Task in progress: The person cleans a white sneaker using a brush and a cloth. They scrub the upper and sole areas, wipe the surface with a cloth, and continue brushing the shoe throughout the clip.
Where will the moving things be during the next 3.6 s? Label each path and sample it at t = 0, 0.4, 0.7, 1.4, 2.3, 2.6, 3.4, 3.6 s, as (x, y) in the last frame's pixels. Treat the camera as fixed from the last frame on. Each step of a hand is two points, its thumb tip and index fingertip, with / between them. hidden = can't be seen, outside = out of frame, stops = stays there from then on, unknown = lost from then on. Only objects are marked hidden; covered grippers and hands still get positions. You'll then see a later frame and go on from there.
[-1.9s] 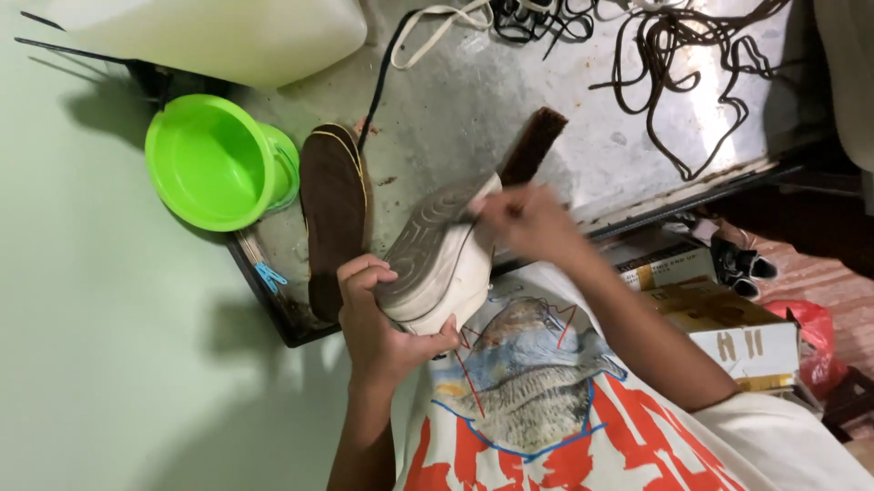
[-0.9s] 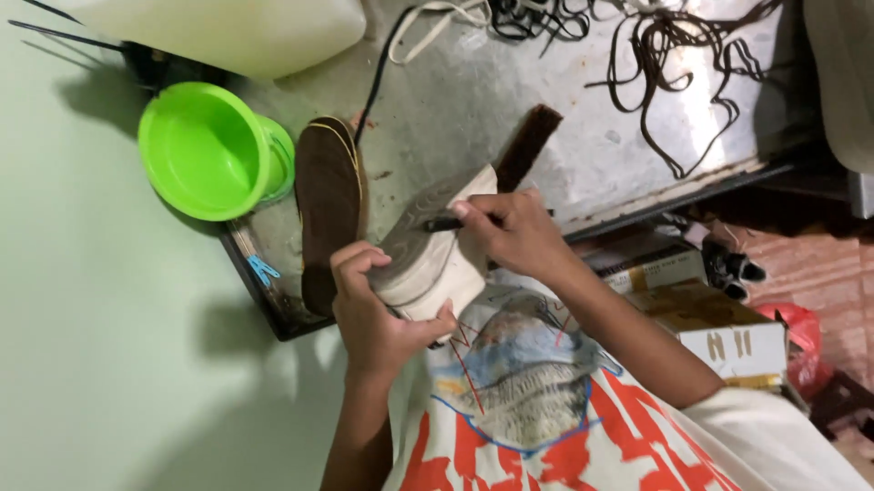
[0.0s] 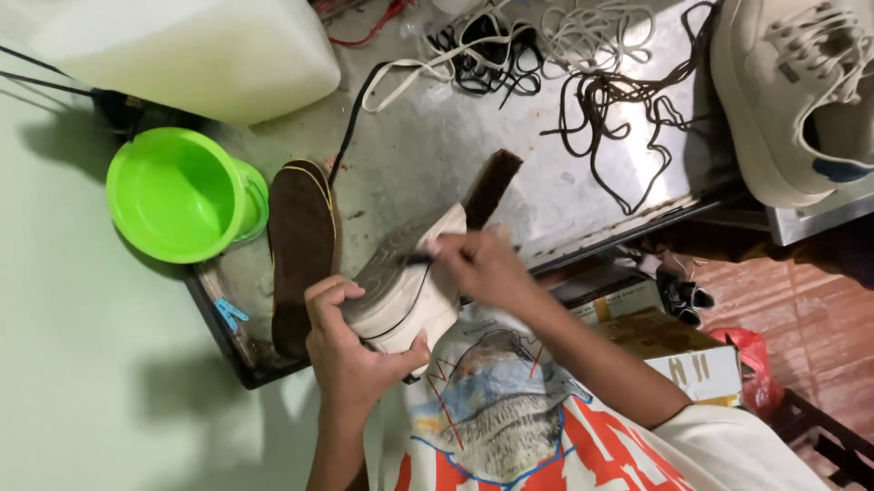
white sneaker with black stripe: (408, 289) (402, 280) (401, 279) (405, 289) (404, 279) (402, 275) stops
thin black cleaning brush: (457, 254) (441, 262) (444, 260) (452, 262) (462, 250) (460, 242) (531, 221) (547, 230)
left hand: (416, 332)/(355, 293) (416, 329)/(355, 294) (422, 325)/(351, 294) (422, 326)/(351, 294) (420, 322)/(348, 286) (416, 320)/(344, 284) (406, 307)/(328, 269) (405, 306)/(331, 267)
right hand: (434, 239)/(456, 266) (420, 250)/(441, 270) (430, 244)/(445, 275) (437, 245)/(449, 270) (435, 249)/(450, 267) (428, 241)/(443, 258) (535, 186)/(516, 197) (553, 224)/(532, 202)

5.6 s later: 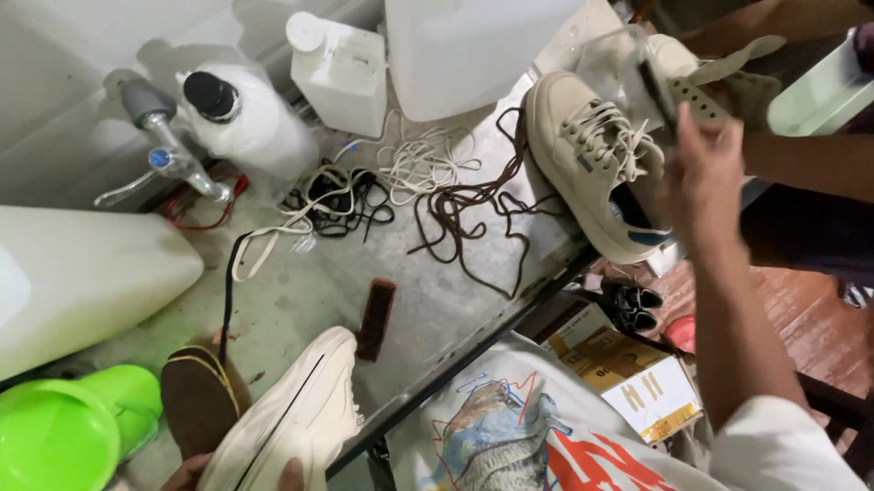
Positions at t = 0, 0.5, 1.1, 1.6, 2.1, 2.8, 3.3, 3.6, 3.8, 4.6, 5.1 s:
white sneaker with black stripe: hidden hidden (305, 418) (315, 444) (318, 445) (322, 444) stops
thin black cleaning brush: (672, 120) (651, 89) (602, 122) (372, 385) (354, 405) (349, 368) (346, 397) (342, 398) (350, 360) (348, 378) (337, 434)
right hand: (675, 144)/(681, 118) (648, 102)/(637, 89) (610, 145)/(606, 119) (374, 390)/(375, 374) (352, 406)/(359, 390) (346, 379)/(351, 368) (340, 403)/(344, 390) (334, 408)/(339, 394) (342, 372)/(349, 367) (333, 400)/(345, 395) (324, 448)/(334, 438)

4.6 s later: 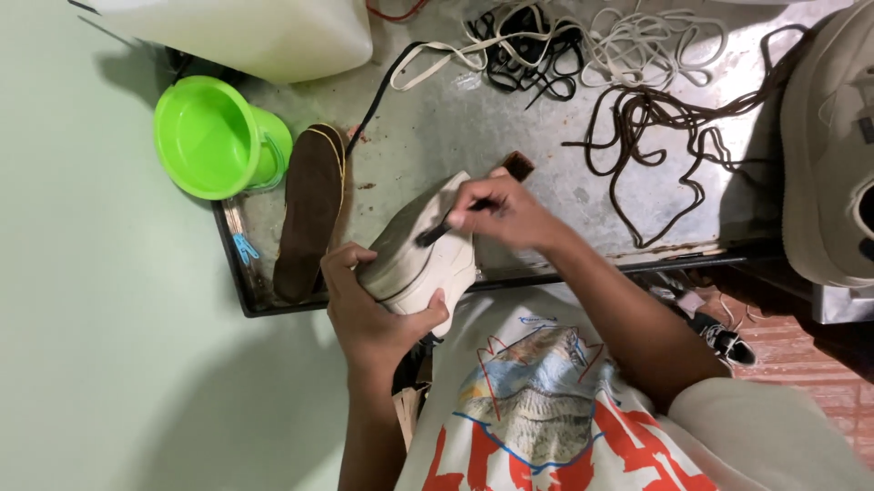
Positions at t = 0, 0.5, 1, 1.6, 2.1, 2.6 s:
thin black cleaning brush: (467, 211) (436, 251) (456, 218) (443, 238) (454, 243) (480, 196)
left hand: (438, 295)/(367, 259) (443, 295)/(372, 257) (434, 297)/(362, 263) (426, 303)/(358, 272) (422, 304)/(351, 273) (408, 308)/(349, 271)
right hand: (445, 222)/(455, 226) (421, 255)/(431, 254) (445, 228)/(455, 232) (430, 249)/(441, 252) (437, 237)/(451, 239) (460, 204)/(463, 210)

